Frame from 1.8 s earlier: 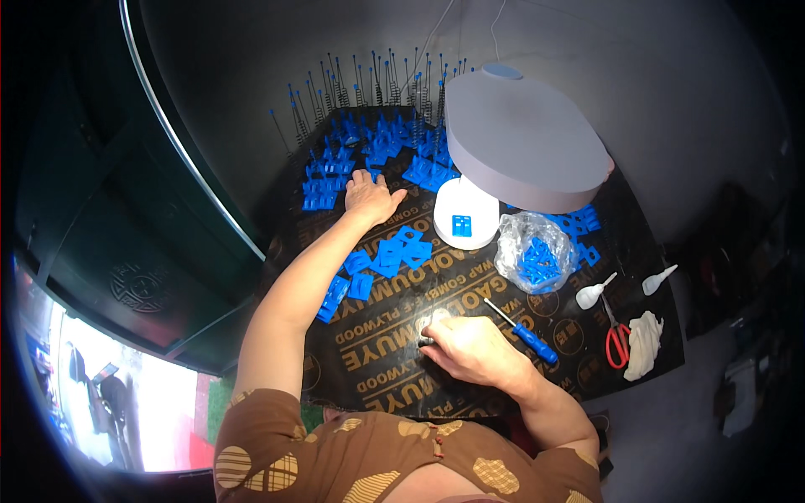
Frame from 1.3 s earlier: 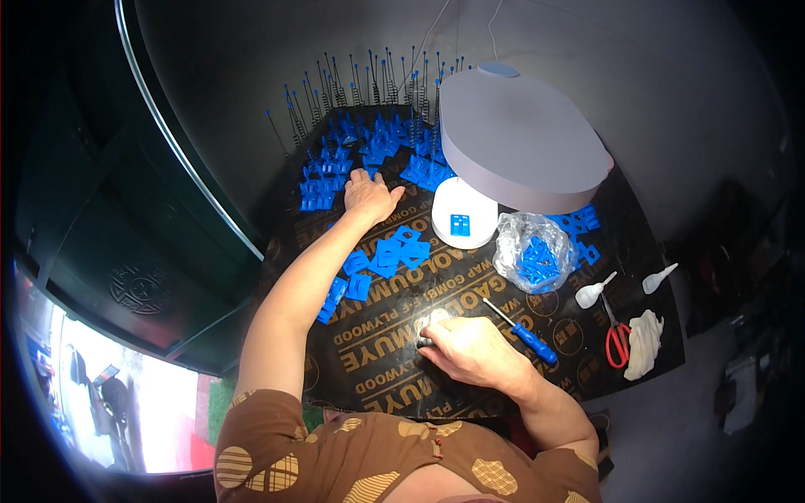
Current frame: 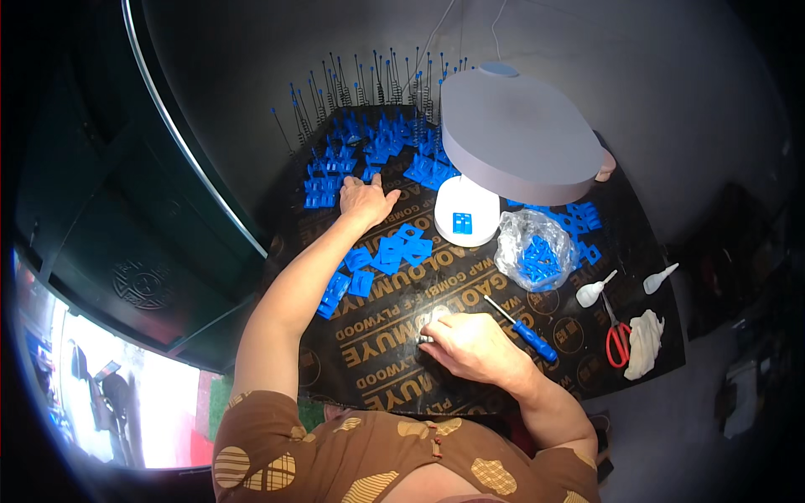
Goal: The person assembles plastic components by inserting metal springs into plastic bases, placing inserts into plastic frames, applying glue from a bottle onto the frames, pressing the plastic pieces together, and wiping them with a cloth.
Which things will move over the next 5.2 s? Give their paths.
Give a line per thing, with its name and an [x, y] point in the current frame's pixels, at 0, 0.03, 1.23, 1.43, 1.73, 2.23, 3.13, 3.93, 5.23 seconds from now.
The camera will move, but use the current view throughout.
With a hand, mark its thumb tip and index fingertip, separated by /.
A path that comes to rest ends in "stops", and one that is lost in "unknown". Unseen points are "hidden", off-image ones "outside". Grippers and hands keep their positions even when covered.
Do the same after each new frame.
left hand: [397, 192]/[374, 176] [397, 192]/[373, 176] [292, 316]/[354, 361] [297, 379]/[365, 456] [414, 475]/outside outside [549, 484]/[555, 463] [525, 467]/[535, 452] [440, 501]/[467, 487]
right hand: [428, 348]/[435, 336] [427, 347]/[437, 336] [435, 315]/[436, 309] [431, 318]/[434, 311] [433, 317]/[437, 312] [434, 320]/[438, 315] [438, 323]/[439, 315] [431, 324]/[436, 317] [428, 325]/[436, 318]

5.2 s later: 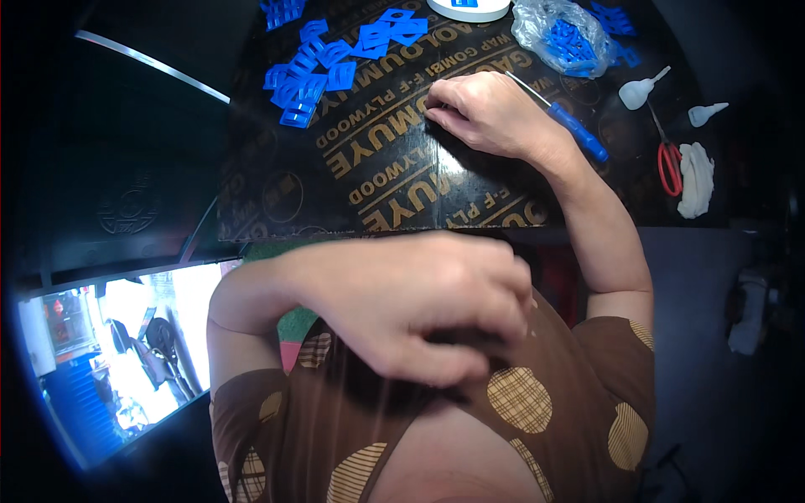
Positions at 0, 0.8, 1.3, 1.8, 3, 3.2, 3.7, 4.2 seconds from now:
left hand: [476, 372]/[514, 345] [640, 429]/[596, 467] outside [509, 501]/[478, 488] [528, 382]/[518, 362] [434, 282]/[432, 280] [367, 175]/[361, 180] [322, 97]/[318, 101]
right hand: [435, 114]/[445, 106] [435, 118]/[442, 109] [424, 125]/[433, 121] [422, 126]/[433, 116] [437, 114]/[437, 101] [453, 77]/[453, 68] [470, 57]/[469, 52] [495, 44]/[490, 37]

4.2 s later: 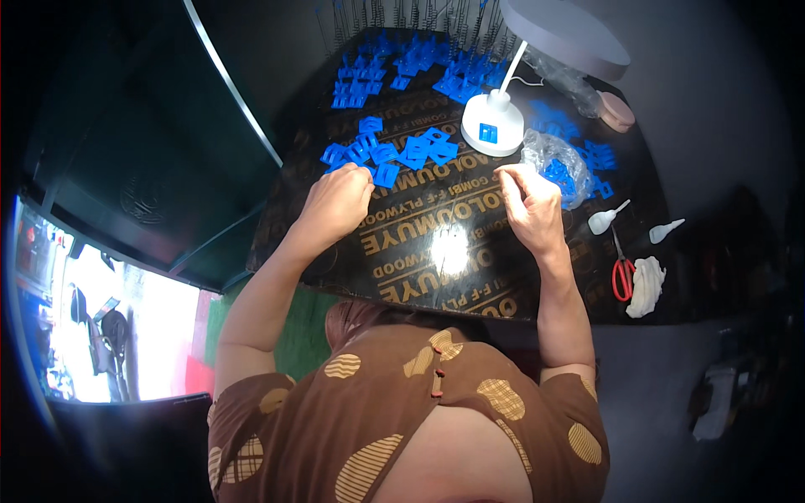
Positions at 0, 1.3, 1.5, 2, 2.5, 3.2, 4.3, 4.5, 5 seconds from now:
blue plastic frame with round hole: hidden [443, 182] [443, 187] [443, 187] [440, 183] [462, 172] [456, 187] [454, 190] [453, 206]
left hand: [369, 186]/[364, 187] [433, 198]/[432, 185] [428, 199]/[433, 177] [412, 166]/[416, 162] [419, 172]/[421, 172] [449, 163]/[458, 175] [446, 181]/[452, 182] [446, 183]/[450, 180] [449, 192]/[448, 195]

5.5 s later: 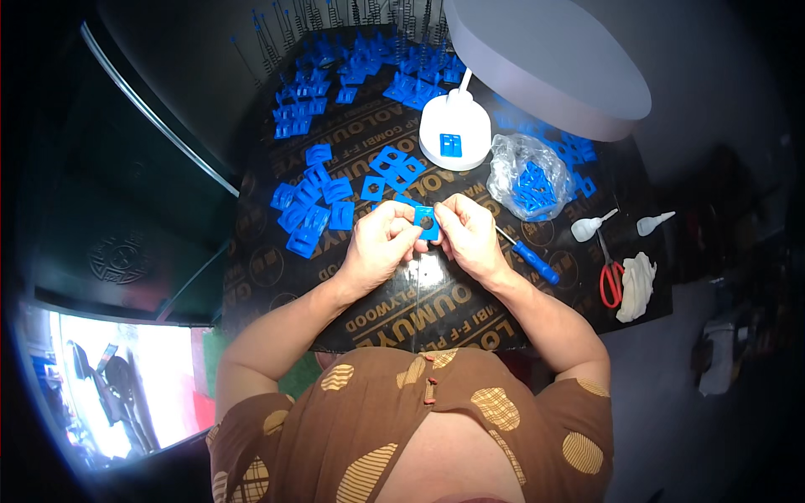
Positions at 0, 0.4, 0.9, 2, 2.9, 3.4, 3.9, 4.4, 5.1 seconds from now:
blue plastic frame with round hole: [426, 224] [428, 233] [423, 234] [422, 212] [436, 198] [435, 198] [434, 200] [427, 207] [427, 248]
left hand: [417, 228]/[417, 221] [422, 236]/[421, 229] [414, 224]/[416, 228] [407, 217]/[410, 229] [408, 219]/[415, 222] [410, 222]/[416, 222] [410, 218]/[414, 224] [398, 204]/[408, 208] [423, 239]/[427, 234]
right hand: [438, 208]/[435, 223] [429, 217]/[445, 230] [432, 217]/[434, 232] [431, 217]/[432, 232] [444, 205]/[443, 221] [443, 206]/[442, 221] [442, 206]/[442, 221] [437, 213]/[435, 225] [422, 227]/[437, 236]

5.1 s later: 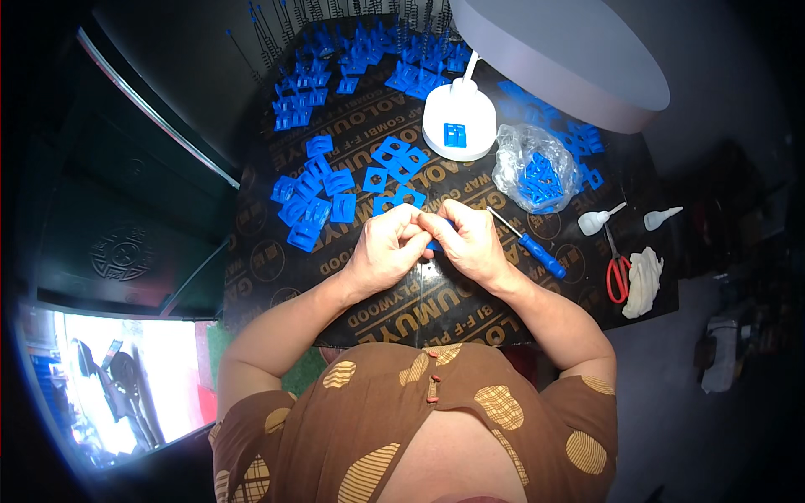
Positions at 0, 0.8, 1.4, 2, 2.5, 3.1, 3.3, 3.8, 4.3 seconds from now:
blue plastic frame with round hole: [430, 241] [420, 228] [422, 210] [422, 208] [424, 206] [422, 206] stops
left hand: [426, 232]/[430, 227] [411, 212]/[414, 223] [408, 210]/[416, 208] [411, 211]/[420, 210] [412, 213]/[422, 203] [408, 213]/[418, 192] [409, 211]/[418, 191] [409, 210]/[417, 199] [405, 205]/[417, 202]

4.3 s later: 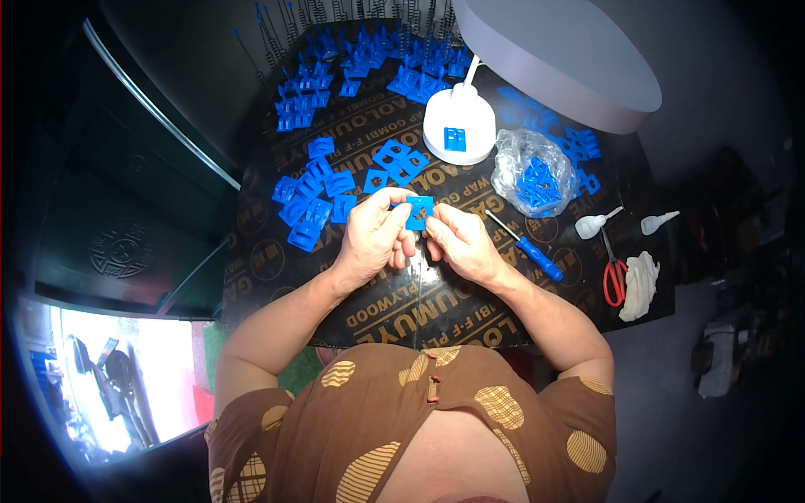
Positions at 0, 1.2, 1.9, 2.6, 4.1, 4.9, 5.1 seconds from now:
blue plastic frame with round hole: [419, 213] [417, 213] [415, 215] [414, 218] [426, 219] [425, 233] [421, 232]
left hand: [405, 207]/[417, 204] [406, 210]/[419, 204] [404, 210]/[419, 205] [405, 207]/[419, 210] [413, 227]/[424, 199] [416, 226]/[423, 225] [415, 225]/[421, 224]
right hand: [428, 222]/[435, 239] [429, 222]/[430, 239] [426, 224]/[430, 240] [424, 224]/[429, 240] [443, 206]/[434, 223] [430, 218]/[434, 226] [430, 216]/[434, 227]

